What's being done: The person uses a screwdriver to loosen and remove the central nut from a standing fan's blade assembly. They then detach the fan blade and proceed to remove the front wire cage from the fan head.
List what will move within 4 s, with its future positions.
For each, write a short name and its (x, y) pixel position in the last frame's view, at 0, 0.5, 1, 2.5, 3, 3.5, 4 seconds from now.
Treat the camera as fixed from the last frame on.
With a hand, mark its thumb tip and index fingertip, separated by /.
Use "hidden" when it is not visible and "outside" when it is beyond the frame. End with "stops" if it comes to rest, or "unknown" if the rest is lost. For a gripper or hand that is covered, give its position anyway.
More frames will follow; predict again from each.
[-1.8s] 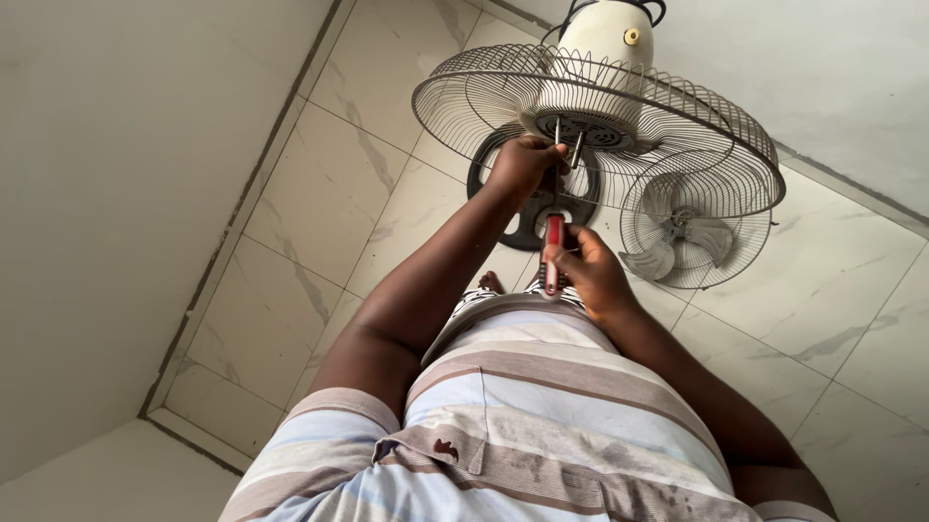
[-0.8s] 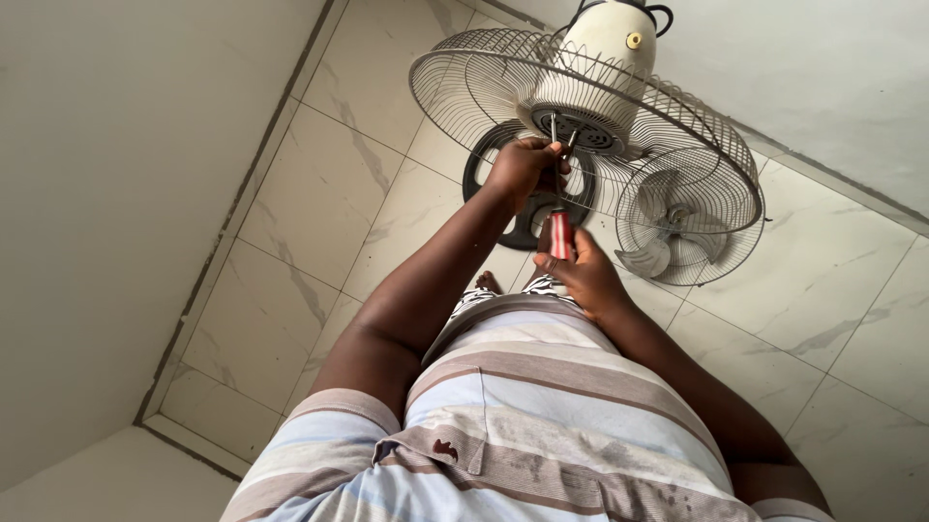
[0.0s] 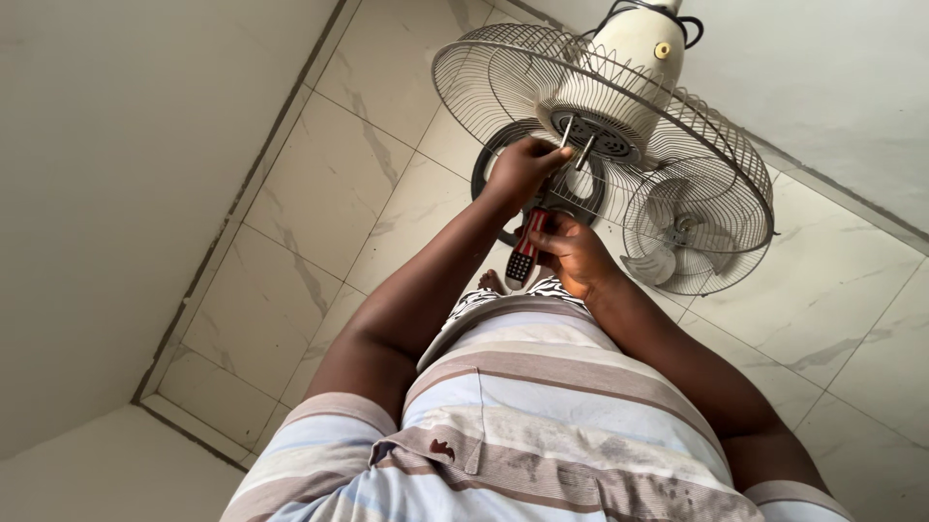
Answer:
red striped-handle screwdriver: (539, 213) (541, 195) (555, 182) (556, 198) stops
rear wire fan cage: (599, 133) (599, 133) (599, 133) (625, 110) (622, 110) (620, 116) (612, 116)
left hand: (569, 153)/(559, 159) (504, 218)/(521, 238) (543, 232)/(525, 202) (542, 231)/(536, 214) (539, 248)/(518, 210) (546, 249)/(533, 221) (543, 248)/(537, 203)
right hand: (535, 230)/(531, 218) (536, 213)/(529, 195) (602, 133)/(593, 139) (773, 136)/(759, 94) (777, 146)/(768, 104) (776, 160)/(768, 116) (773, 152)/(772, 111)

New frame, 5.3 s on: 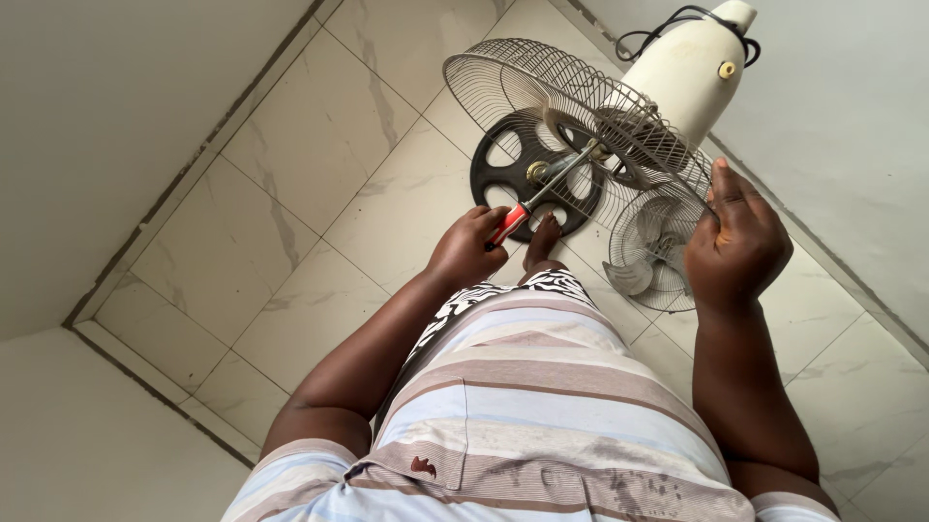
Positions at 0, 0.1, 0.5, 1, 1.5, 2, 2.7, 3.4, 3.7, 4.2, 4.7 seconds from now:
red striped-handle screwdriver: (527, 206) (524, 207) (504, 221) (489, 230) (488, 228) (492, 228) (511, 196) (526, 191) (522, 211) stops
rear wire fan cage: (592, 133) (591, 137) (572, 165) (547, 191) (548, 186) (552, 192) (573, 131) (594, 122) (586, 139) (579, 128) (575, 131)
left hand: (497, 251)/(508, 207) (493, 253)/(503, 209) (474, 260)/(487, 218) (465, 265)/(473, 229) (465, 262)/(472, 226) (454, 259)/(471, 228) (479, 242)/(489, 202) (498, 238)/(506, 195) (492, 256)/(501, 215) stops
right hand: (724, 208)/(721, 167) (721, 209)/(718, 168) (678, 236)/(672, 204) (644, 250)/(636, 226) (649, 249)/(645, 224) (654, 253)/(650, 226) (726, 158)/(715, 128) (745, 167)/(735, 132) (742, 191)/(724, 154) (732, 181)/(720, 148) (726, 176)/(714, 144)

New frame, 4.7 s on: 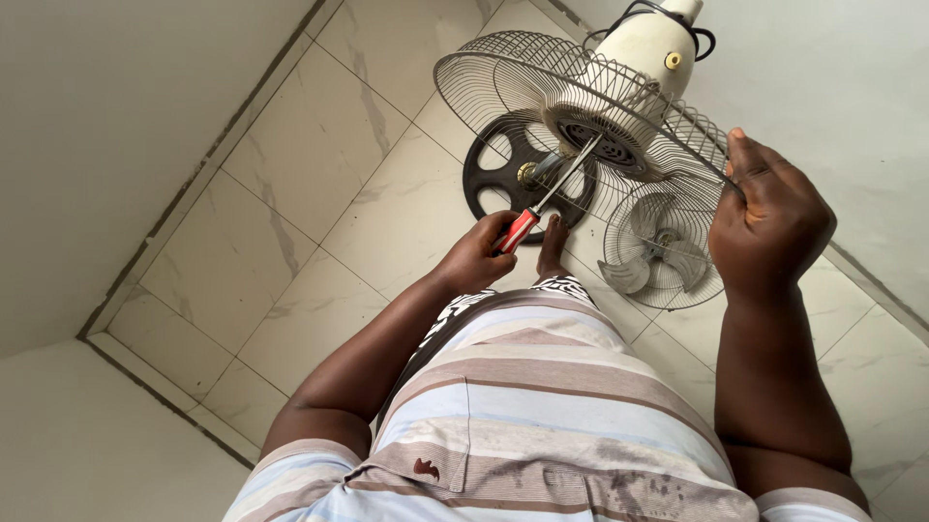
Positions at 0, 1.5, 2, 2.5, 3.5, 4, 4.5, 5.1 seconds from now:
rear wire fan cage: (592, 130) (603, 124) (601, 129) (605, 131) (604, 128) (604, 126) (603, 127) (611, 123)
left hand: (513, 257)/(519, 217) (527, 249)/(527, 212) (533, 241)/(527, 220) (524, 244)/(519, 221) (533, 247)/(523, 218) (525, 251)/(525, 199) (527, 245)/(522, 200) (520, 238)/(526, 195)
right hand: (747, 172)/(734, 140) (762, 182)/(754, 147) (762, 191)/(756, 155) (764, 186)/(761, 155) (769, 196)/(763, 157) (772, 196)/(763, 152) (768, 179)/(759, 138) (777, 180)/(770, 140)

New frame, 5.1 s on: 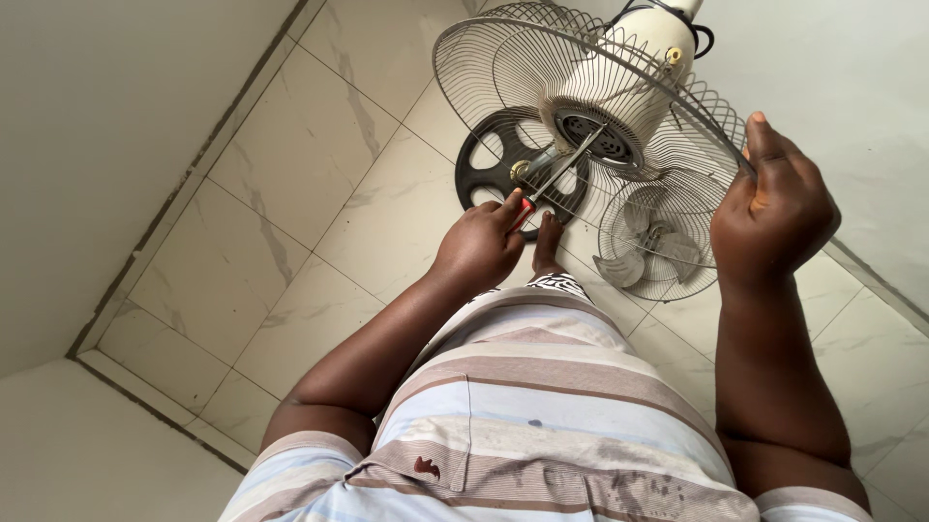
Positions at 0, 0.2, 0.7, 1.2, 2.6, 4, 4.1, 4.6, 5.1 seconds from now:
red striped-handle screwdriver: (534, 199) (533, 197) (533, 196) (540, 201) (539, 204) (558, 200) (561, 199) (558, 196) (565, 203)
rear wire fan cage: (598, 113) (597, 113) (595, 116) (599, 116) (596, 114) (624, 118) stops
left hand: (513, 233)/(516, 189) (511, 231)/(517, 187) (514, 227)/(516, 186) (528, 237)/(515, 198) (535, 238)/(524, 197) (566, 208)/(553, 199) (565, 192)/(561, 195) (574, 204)/(553, 189) (559, 202)/(572, 193)
right hand: (765, 165)/(756, 124) (761, 172)/(765, 140) (772, 175)/(770, 148) (774, 182)/(773, 150) (768, 187)/(771, 153) (541, 249)/(546, 218) (548, 249)/(541, 218) (524, 256)/(521, 237) (550, 257)/(528, 238)

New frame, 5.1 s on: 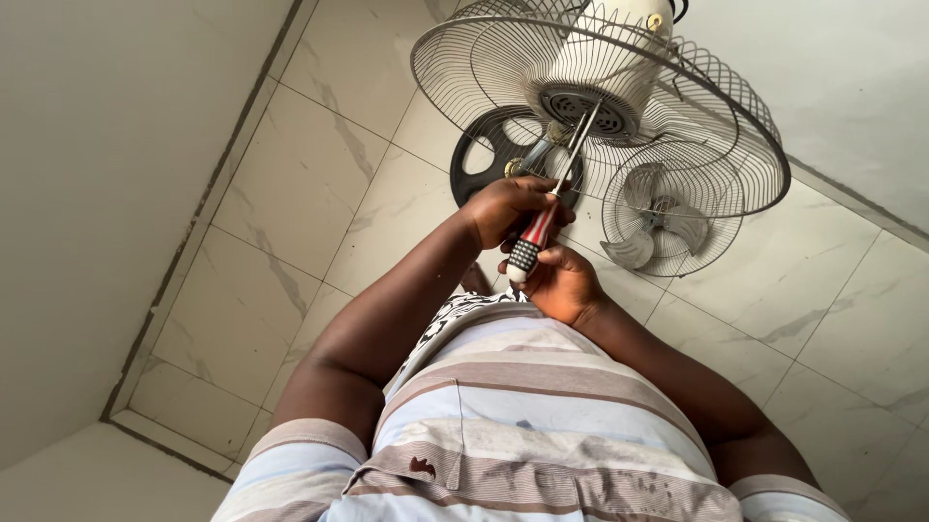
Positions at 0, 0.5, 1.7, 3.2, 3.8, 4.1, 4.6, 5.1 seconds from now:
left hand: (549, 195)/(562, 185) (566, 197)/(566, 190) (569, 219)/(557, 183) (568, 230)/(554, 189) (561, 223)/(563, 180) (564, 218)/(563, 173) (570, 204)/(577, 191) (556, 207)/(550, 174)
right hand: (544, 251)/(522, 234) (544, 247)/(526, 230) (526, 255)/(526, 241) (540, 247)/(528, 238) (524, 261)/(526, 245) (537, 249)/(527, 235) (557, 244)/(522, 238) (530, 249)/(519, 236)

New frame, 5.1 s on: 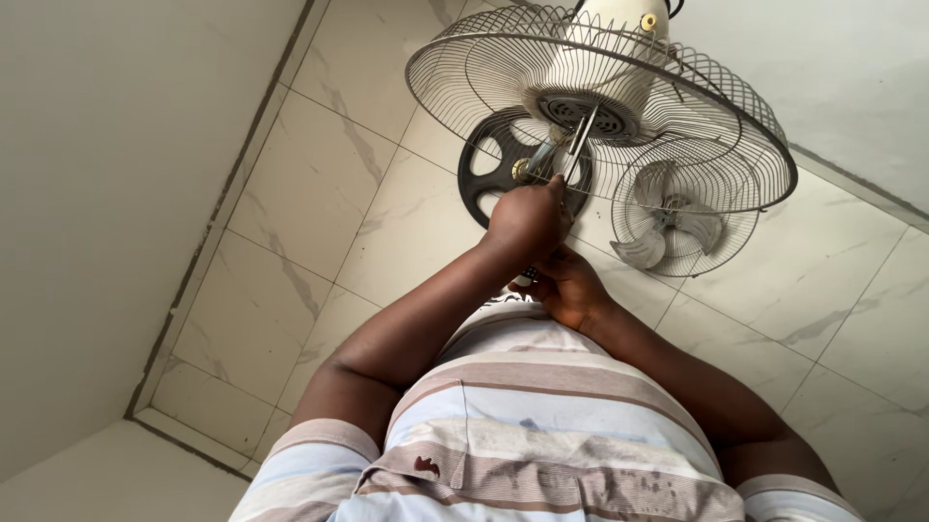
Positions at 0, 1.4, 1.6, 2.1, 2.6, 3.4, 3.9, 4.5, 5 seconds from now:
red striped-handle screwdriver: (560, 188) (553, 283) (576, 300) (597, 331) (582, 315) (603, 272) (592, 270) stops
left hand: (563, 209)/(556, 177) (564, 292)/(561, 296) (588, 312)/(585, 314) (606, 347)/(599, 347) (574, 313)/(572, 308) (576, 247)/(575, 246) (574, 236)/(579, 236) (565, 244)/(564, 243) (570, 234)/(569, 232)
right hand: (538, 252)/(526, 239) (537, 330)/(543, 321) (563, 344)/(565, 335) (583, 360)/(589, 367) (563, 327)/(570, 328) (585, 276)/(590, 278) (575, 274)/(580, 275) (564, 275)/(569, 277) (569, 273)/(572, 276)

